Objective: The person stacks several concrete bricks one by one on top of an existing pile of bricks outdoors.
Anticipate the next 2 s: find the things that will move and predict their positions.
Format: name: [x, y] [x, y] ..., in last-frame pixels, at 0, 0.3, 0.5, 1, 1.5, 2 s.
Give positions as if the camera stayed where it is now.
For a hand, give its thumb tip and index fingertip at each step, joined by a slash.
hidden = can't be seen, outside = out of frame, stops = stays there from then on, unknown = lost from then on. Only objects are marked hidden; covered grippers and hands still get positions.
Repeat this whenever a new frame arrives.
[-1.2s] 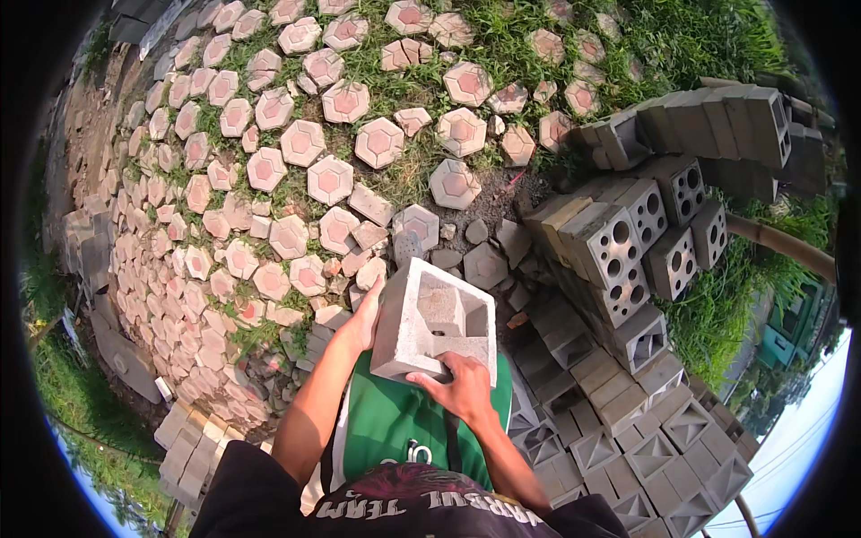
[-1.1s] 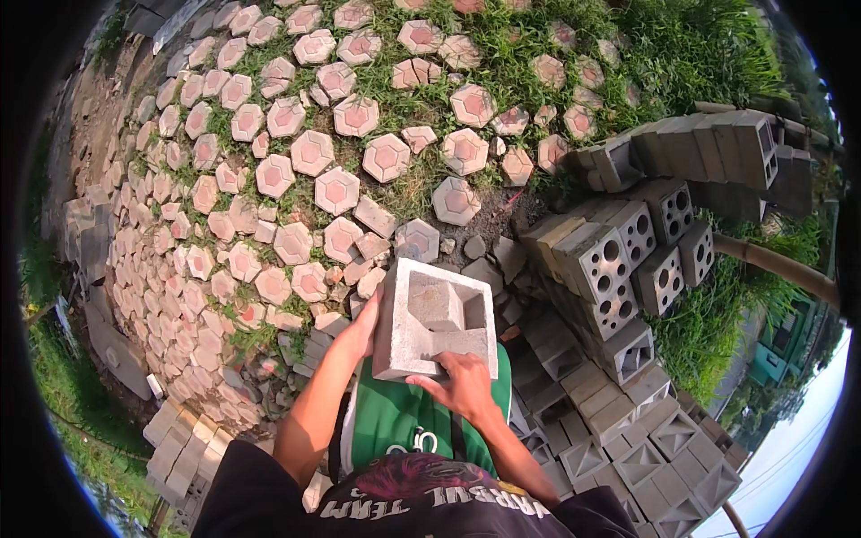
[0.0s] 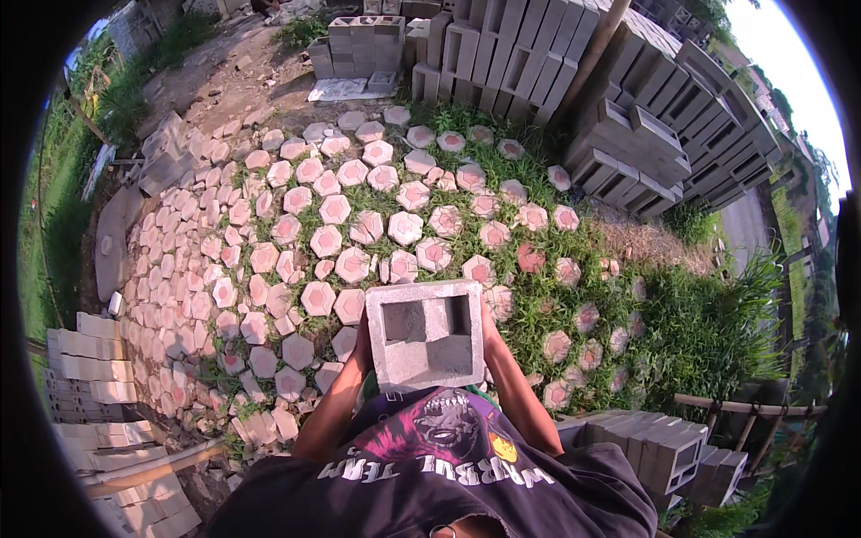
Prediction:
gray square concrete ventilation brick: [425, 335] [429, 242] [430, 206] [405, 133] [388, 71] [362, 33]
left hand: [373, 298]/[401, 298] [376, 203]/[398, 209] [385, 167]/[405, 181] [366, 110]/[380, 119] [350, 64]/[360, 68] [332, 31]/[343, 32]
right hand: [477, 289]/[450, 293] [480, 217]/[460, 216] [476, 194]/[464, 191] [443, 120]/[429, 124] [414, 56]/[401, 64] [389, 22]/[377, 28]

